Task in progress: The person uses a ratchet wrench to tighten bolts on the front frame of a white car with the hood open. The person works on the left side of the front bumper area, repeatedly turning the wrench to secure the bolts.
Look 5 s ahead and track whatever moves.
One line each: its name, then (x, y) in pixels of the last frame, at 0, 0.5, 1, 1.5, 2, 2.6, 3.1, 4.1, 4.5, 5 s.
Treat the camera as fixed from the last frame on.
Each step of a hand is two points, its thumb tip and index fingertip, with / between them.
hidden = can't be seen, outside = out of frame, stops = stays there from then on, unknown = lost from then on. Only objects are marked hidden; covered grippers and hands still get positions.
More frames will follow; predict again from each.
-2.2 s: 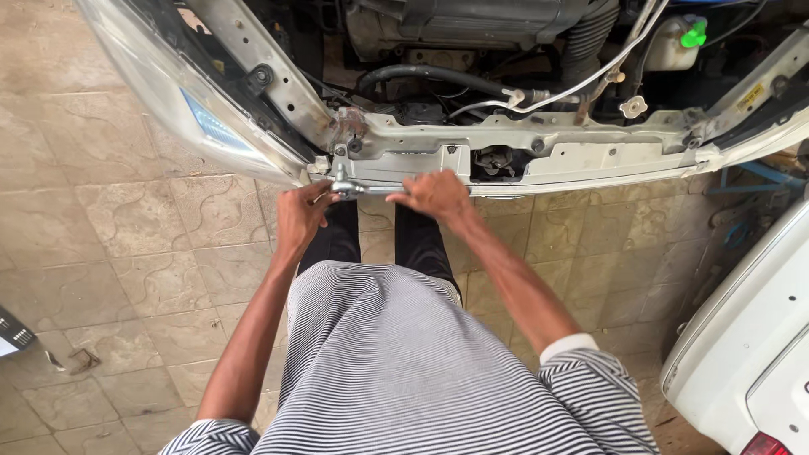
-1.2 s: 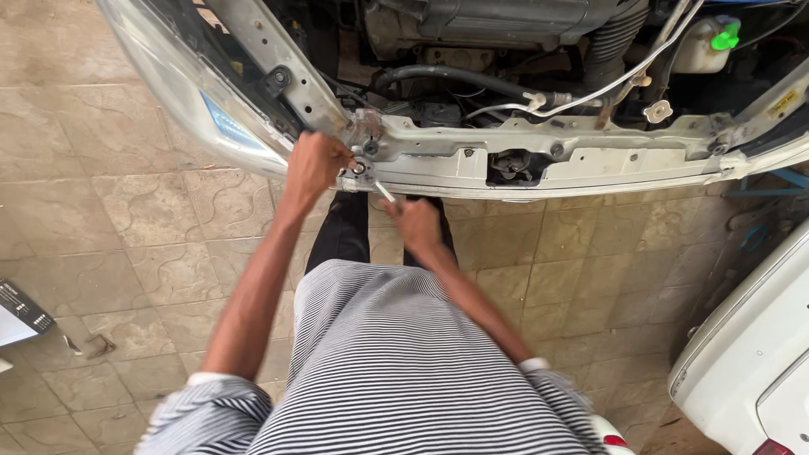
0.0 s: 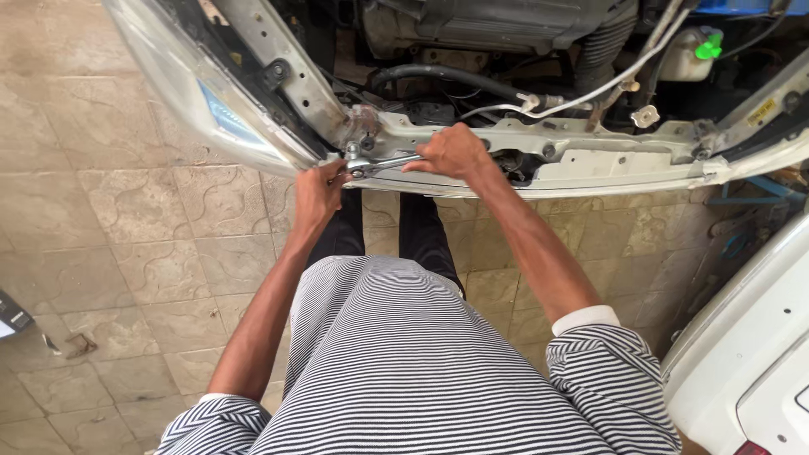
chrome ratchet wrench with black grip: (408, 159) (409, 157) (401, 144) (405, 156) (401, 179) (402, 186) (402, 192) (401, 152) (377, 202) (375, 200)
left hand: (349, 173)/(345, 158) (354, 177)/(349, 165) (352, 175)/(347, 164) (348, 169)/(346, 157) (347, 167)/(350, 153) (371, 150)/(376, 147) (345, 197)/(344, 181) (346, 174)/(344, 159) (337, 158)/(349, 150) (344, 148)/(335, 140)
right hand: (405, 174)/(436, 155) (410, 172)/(440, 154) (401, 159)/(437, 137) (403, 171)/(440, 156) (397, 192)/(419, 183) (322, 194)/(309, 216) (403, 207)/(432, 192) (403, 168)/(436, 150) (369, 203)/(387, 225) (368, 207)/(383, 222)

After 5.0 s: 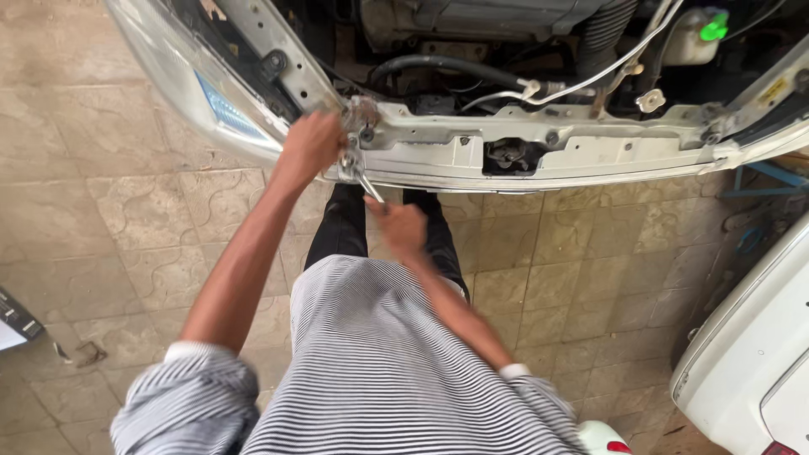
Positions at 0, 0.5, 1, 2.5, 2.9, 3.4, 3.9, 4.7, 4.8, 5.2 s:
chrome ratchet wrench with black grip: (375, 195) (394, 157) (392, 159) (381, 199) (375, 151) (373, 139) (374, 186) (384, 167) (382, 166) (379, 146)
left hand: (343, 143)/(335, 136) (335, 178)/(335, 165) (337, 179)/(336, 171) (316, 186)/(325, 176) (338, 183)/(334, 186) (330, 178)/(335, 180) (332, 161)/(329, 159) (326, 177)/(326, 176) (330, 175)/(326, 177) (337, 175)/(334, 175)
right hand: (368, 201)/(384, 217) (390, 175)/(426, 155) (394, 175)/(427, 156) (373, 209)/(405, 205) (382, 167)/(407, 133) (370, 160)/(398, 128) (371, 193)/(394, 207) (377, 176)/(406, 165) (378, 174)/(406, 163) (379, 156)/(412, 135)

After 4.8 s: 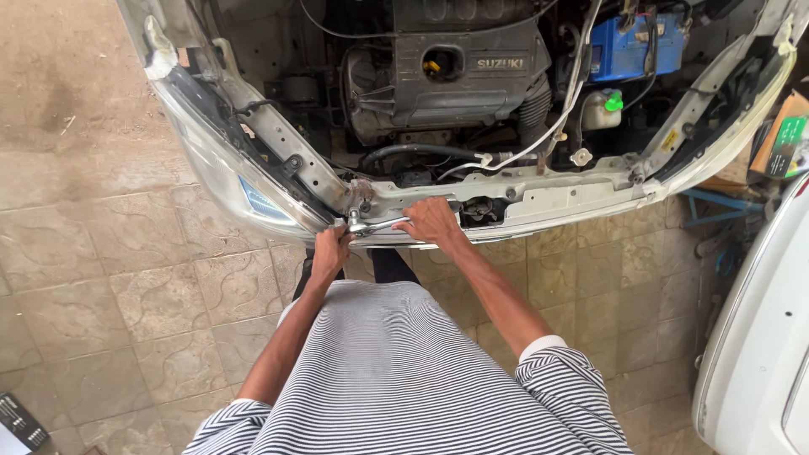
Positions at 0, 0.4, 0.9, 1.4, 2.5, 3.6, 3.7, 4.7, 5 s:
chrome ratchet wrench with black grip: (394, 222) (391, 207) (401, 210) (395, 228) (393, 200) (393, 223) (393, 227) (399, 213) (395, 205)
left hand: (353, 235)/(349, 237) (359, 234)/(356, 235) (359, 225)/(354, 227) (353, 219)/(350, 215) (356, 229)/(352, 234) (353, 219)/(348, 215) (353, 217)/(349, 212) (356, 227)/(352, 227) (358, 227)/(353, 231)
right hand: (393, 229)/(413, 218) (392, 215)/(416, 196) (397, 219)/(412, 207) (393, 233)/(406, 234) (390, 213)/(406, 193) (390, 229)/(410, 231) (390, 232)/(402, 235) (394, 221)/(418, 212) (392, 215)/(410, 200)

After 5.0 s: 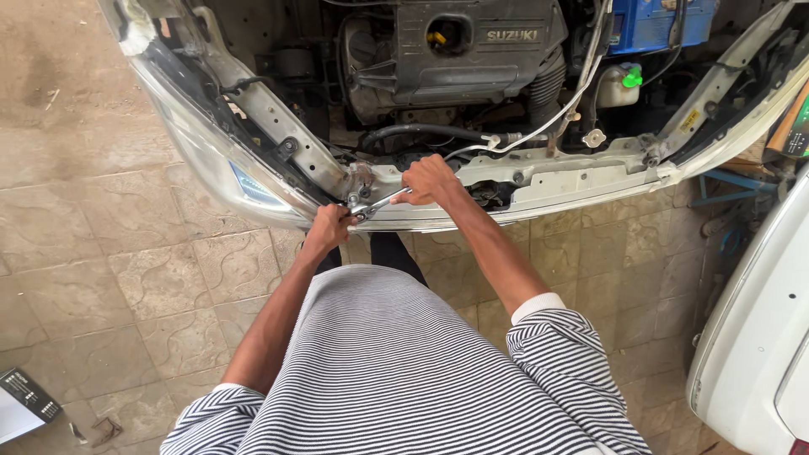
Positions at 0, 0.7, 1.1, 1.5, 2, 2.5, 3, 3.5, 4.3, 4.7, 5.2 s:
chrome ratchet wrench with black grip: (394, 195) (396, 195) (397, 206) (384, 229) (395, 205) (392, 195) (392, 191) (396, 203) (392, 220) (378, 229) (368, 231)
left hand: (355, 219)/(350, 223) (352, 215)/(351, 219) (349, 209)/(346, 213) (350, 199)/(351, 199) (352, 221)/(347, 224) (353, 219)/(349, 221) (355, 213)/(353, 198) (353, 209)/(356, 200) (357, 204)/(361, 195) stops
right hand: (391, 207)/(410, 189) (391, 206)/(412, 190) (391, 214)/(420, 210) (384, 237)/(397, 251) (391, 213)/(414, 202) (387, 205)/(413, 189) (387, 201)/(409, 186) (386, 212)/(404, 199) (385, 222)/(404, 235) (375, 232)/(384, 253) (369, 230)/(368, 258)

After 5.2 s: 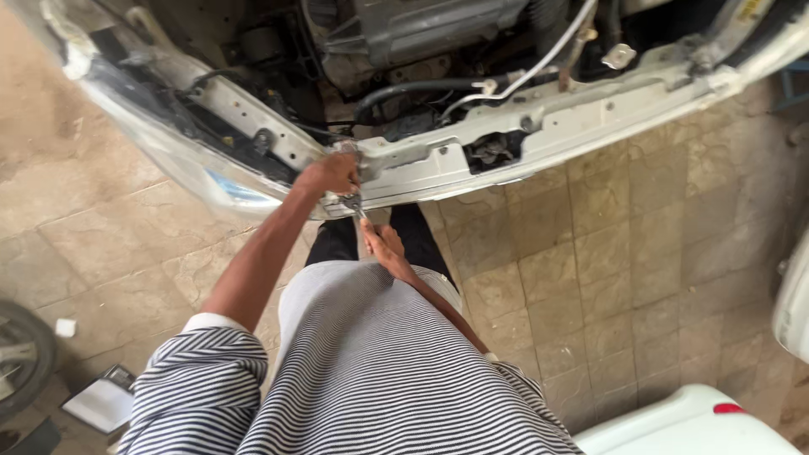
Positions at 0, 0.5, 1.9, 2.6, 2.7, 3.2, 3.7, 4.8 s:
chrome ratchet wrench with black grip: (365, 221) (387, 191) (387, 181) (392, 174) (393, 178) (392, 201) (386, 211) (393, 181)
left hand: (352, 191)/(357, 186) (347, 212)/(350, 201) (349, 206)/(352, 192) (348, 202)/(350, 188) (349, 202)/(351, 188) (344, 201)/(348, 188) (335, 209)/(342, 197) (346, 203)/(348, 190)
right hand: (363, 222)/(369, 249) (377, 204)/(407, 186) (380, 196)/(406, 176) (400, 182)/(417, 151) (404, 178)/(421, 146) (404, 209)/(428, 187) (399, 223)/(414, 207) (394, 187)/(420, 159)

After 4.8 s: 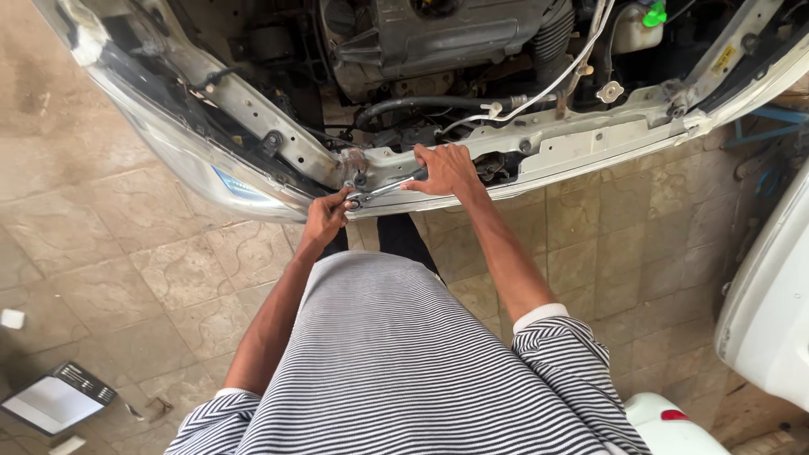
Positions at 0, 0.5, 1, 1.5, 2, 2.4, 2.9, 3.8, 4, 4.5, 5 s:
chrome ratchet wrench with black grip: (398, 185) (397, 187) (389, 203) (376, 171) (391, 180) (398, 198) (394, 197) (367, 165) (367, 165) (393, 175) (394, 177)
right hand: (400, 191)/(426, 164) (399, 197)/(428, 166) (397, 212)/(425, 193) (384, 176)/(398, 132) (393, 185)/(420, 151) (399, 204)/(429, 179) (396, 203)/(428, 177) (375, 171)/(385, 122) (375, 171)/(389, 123) (394, 184)/(419, 141) (397, 186)/(423, 156)

